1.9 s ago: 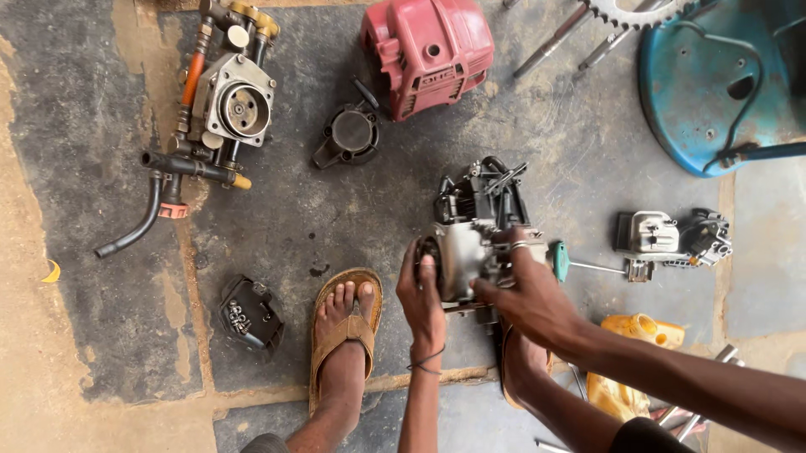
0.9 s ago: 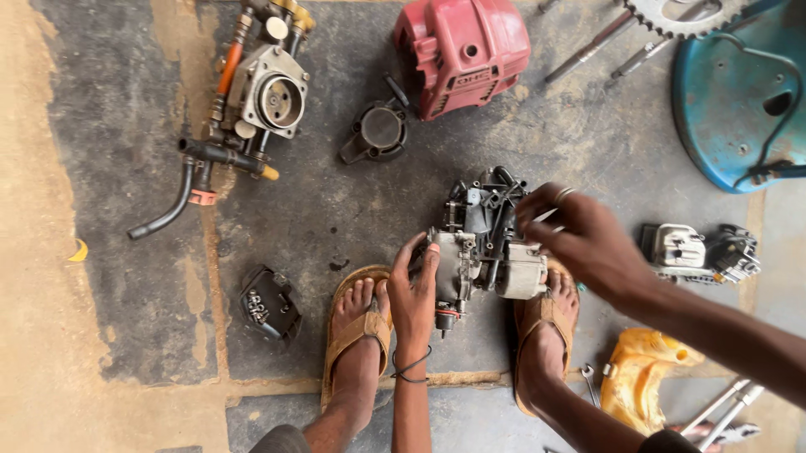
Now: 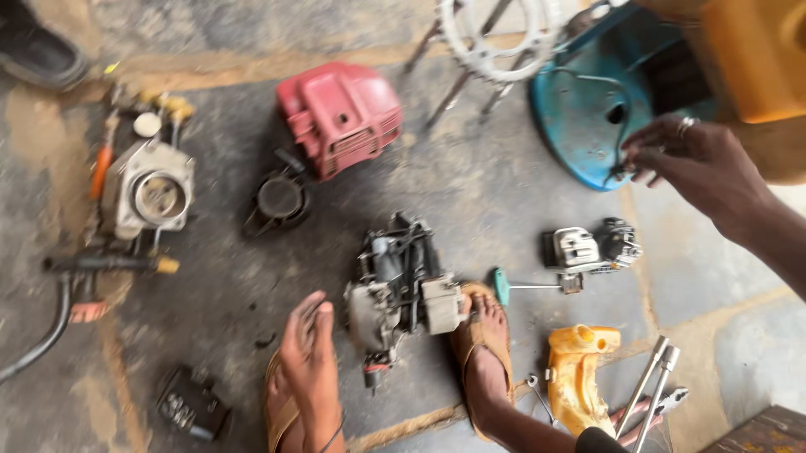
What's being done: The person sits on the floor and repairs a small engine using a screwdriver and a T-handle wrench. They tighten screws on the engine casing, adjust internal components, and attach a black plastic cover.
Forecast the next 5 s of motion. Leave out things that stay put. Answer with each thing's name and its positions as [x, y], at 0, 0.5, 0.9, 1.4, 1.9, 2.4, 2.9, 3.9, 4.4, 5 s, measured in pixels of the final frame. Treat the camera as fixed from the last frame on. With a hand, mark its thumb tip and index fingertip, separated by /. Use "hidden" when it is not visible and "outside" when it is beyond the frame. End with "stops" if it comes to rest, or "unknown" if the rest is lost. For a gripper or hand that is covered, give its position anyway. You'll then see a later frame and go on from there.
small metal carburetor: [621, 247] [614, 241] [641, 248] [470, 260] [412, 240] [409, 242] [409, 248] [407, 250] [391, 251] [387, 247]
left hand: [324, 309]/[321, 294] [358, 293]/[346, 277] [363, 297]/[349, 285] [411, 292]/[403, 271] [389, 248]/[382, 231] [382, 249]/[384, 236] [378, 254]/[385, 237] [416, 277]/[393, 224] [416, 271]/[388, 222] [422, 268]/[390, 218]
right hand: [643, 163]/[637, 152] [606, 254]/[628, 230] [624, 249]/[643, 236] [461, 286]/[468, 243] [413, 255]/[413, 223] [415, 257]/[410, 223] [419, 258]/[417, 230] [433, 248]/[420, 226] [413, 251]/[400, 230] [417, 244]/[391, 230]

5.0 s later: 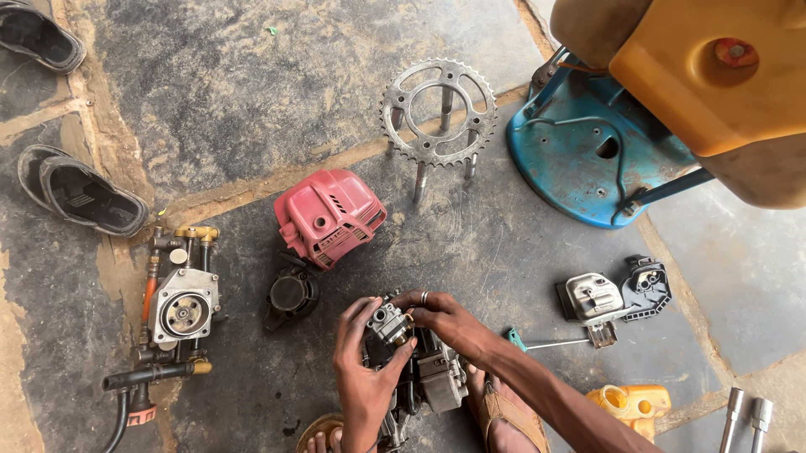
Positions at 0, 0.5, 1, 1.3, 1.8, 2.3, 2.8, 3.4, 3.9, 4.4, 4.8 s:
black plastic air filter housing: [645, 288] [645, 288] [645, 288] [645, 288] [645, 288] [645, 288] [645, 288] [645, 288] [644, 288] [595, 289] [382, 331]
left hand: [412, 341]/[378, 300] [415, 346]/[382, 303] [400, 337]/[378, 311] [396, 335]/[379, 314] [391, 339]/[376, 318] [399, 337]/[381, 319] [394, 331]/[379, 313] [400, 325]/[383, 306] [400, 326]/[382, 308] [390, 333]/[375, 317] [365, 346]/[369, 325]
right hand: [414, 318]/[393, 307] [414, 308]/[396, 308] [416, 314]/[399, 299] [416, 319]/[404, 301] [410, 319]/[402, 303] [460, 312]/[450, 299] [613, 275]/[607, 263] [663, 310]/[678, 283] [661, 292]/[673, 282] [632, 296]/[629, 287] [423, 327]/[423, 293]

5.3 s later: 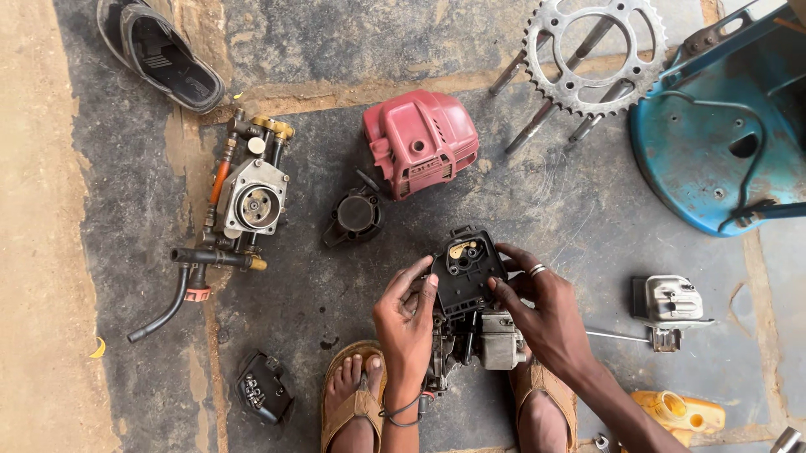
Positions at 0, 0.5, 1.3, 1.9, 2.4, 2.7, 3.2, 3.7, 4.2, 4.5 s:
left hand: [434, 277]/[429, 257] [435, 274]/[431, 256] [438, 270]/[437, 252] [498, 283]/[477, 240] [510, 293]/[489, 238] [510, 292]/[489, 238] [507, 301]/[493, 240] [508, 303]/[494, 240] [504, 281]/[493, 241] [505, 281]/[494, 242]
right hand: [492, 285]/[499, 245] [493, 281]/[497, 248] [493, 288]/[501, 263] [496, 273]/[491, 241] [489, 270]/[478, 239] [491, 272]/[478, 247] [487, 269]/[477, 252] [489, 272]/[477, 251] [489, 271]/[483, 245] [490, 256]/[483, 245]

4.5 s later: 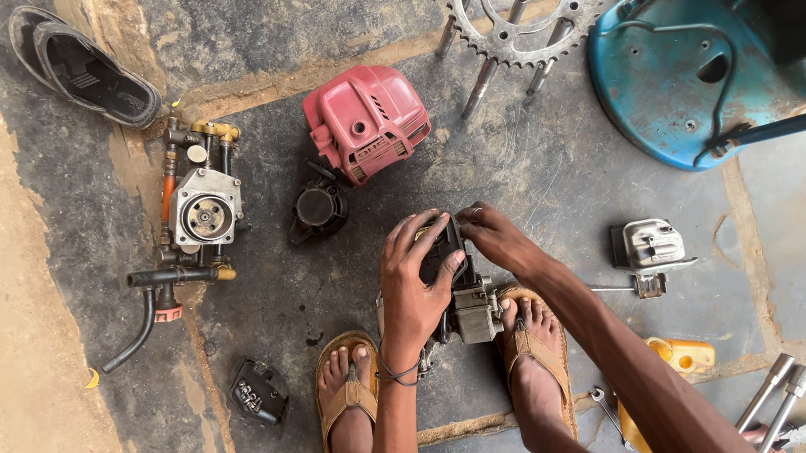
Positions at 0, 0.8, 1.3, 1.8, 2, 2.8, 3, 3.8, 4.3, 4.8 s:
black plastic air filter housing: [443, 253] [444, 250] [443, 254] [440, 253] [437, 254] [462, 256] [458, 265] stops
left hand: [462, 254]/[445, 215] [461, 252]/[445, 214] [463, 252]/[445, 216] [462, 255]/[445, 218] [461, 256]/[445, 220] [482, 266]/[480, 234] [491, 267]/[487, 233] [238, 444]/[239, 414] [286, 415]/[290, 385] [283, 412]/[280, 397]
right hand: [459, 226]/[455, 214] [456, 204]/[443, 222] [461, 229]/[450, 224] [458, 245]/[454, 241] [457, 244]/[454, 237] [533, 254]/[519, 244] [547, 258]/[546, 253] [528, 312]/[535, 300] [543, 313]/[548, 300] [569, 328]/[564, 311]

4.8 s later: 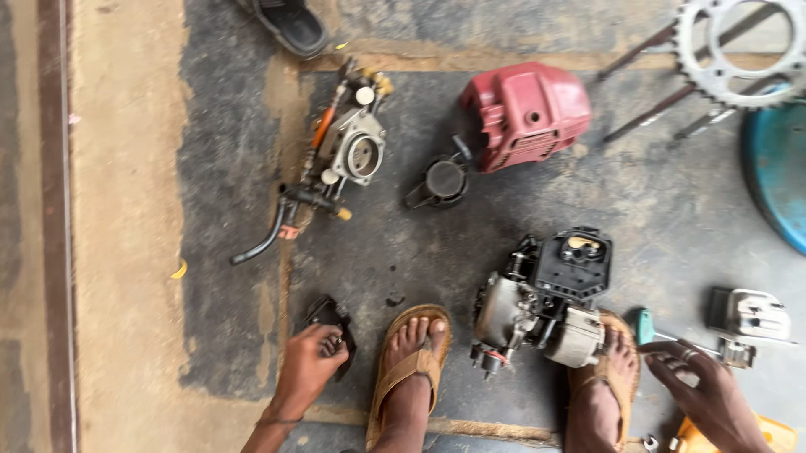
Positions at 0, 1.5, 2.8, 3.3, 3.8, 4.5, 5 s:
small metal bolt: [332, 345] [643, 265] [634, 257] [633, 253] [630, 255] [630, 252] [643, 253]
small metal bolt: [338, 342] [543, 409] [537, 411] stops
left hand: [344, 351]/[342, 336] [550, 400]/[548, 379] stops
right hand: [652, 369]/[650, 351] [644, 282]/[636, 265] [637, 263]/[627, 247] [639, 262]/[636, 251] [628, 255]/[645, 255] [621, 250]/[652, 264] [645, 255]/[651, 247]

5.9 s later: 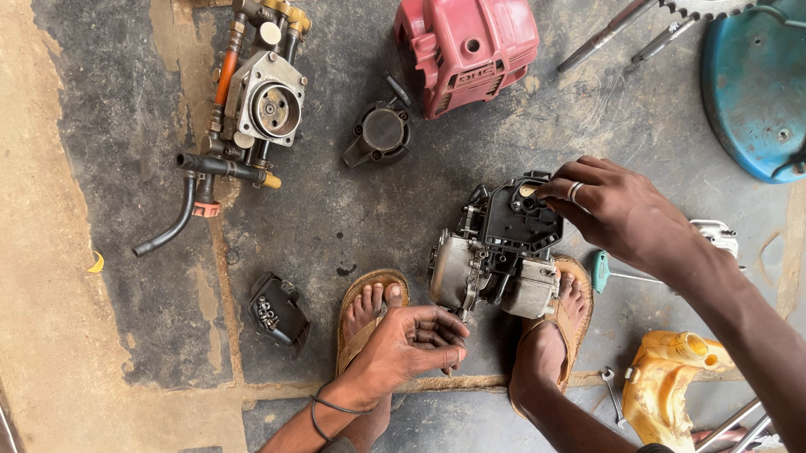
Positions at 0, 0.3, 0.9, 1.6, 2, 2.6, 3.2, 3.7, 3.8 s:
small metal bolt: [453, 366] [452, 366] [453, 365] [452, 363] [455, 355] [468, 317] [497, 263] [516, 207] [514, 206]
left hand: [463, 353]/[465, 334] [462, 354]/[464, 335] [463, 354]/[464, 335] [461, 349]/[463, 332] [459, 346]/[463, 334] [459, 324]/[467, 305] [466, 328]/[467, 298] [467, 332]/[467, 307] [467, 332]/[467, 307]
right hand: [548, 211]/[537, 192] [544, 207]/[547, 184] [545, 208]/[543, 193] [547, 209]/[536, 191] [547, 209]/[536, 187] [519, 314]/[500, 283] [516, 280]/[499, 256] [519, 211]/[512, 196] [519, 209]/[513, 197]

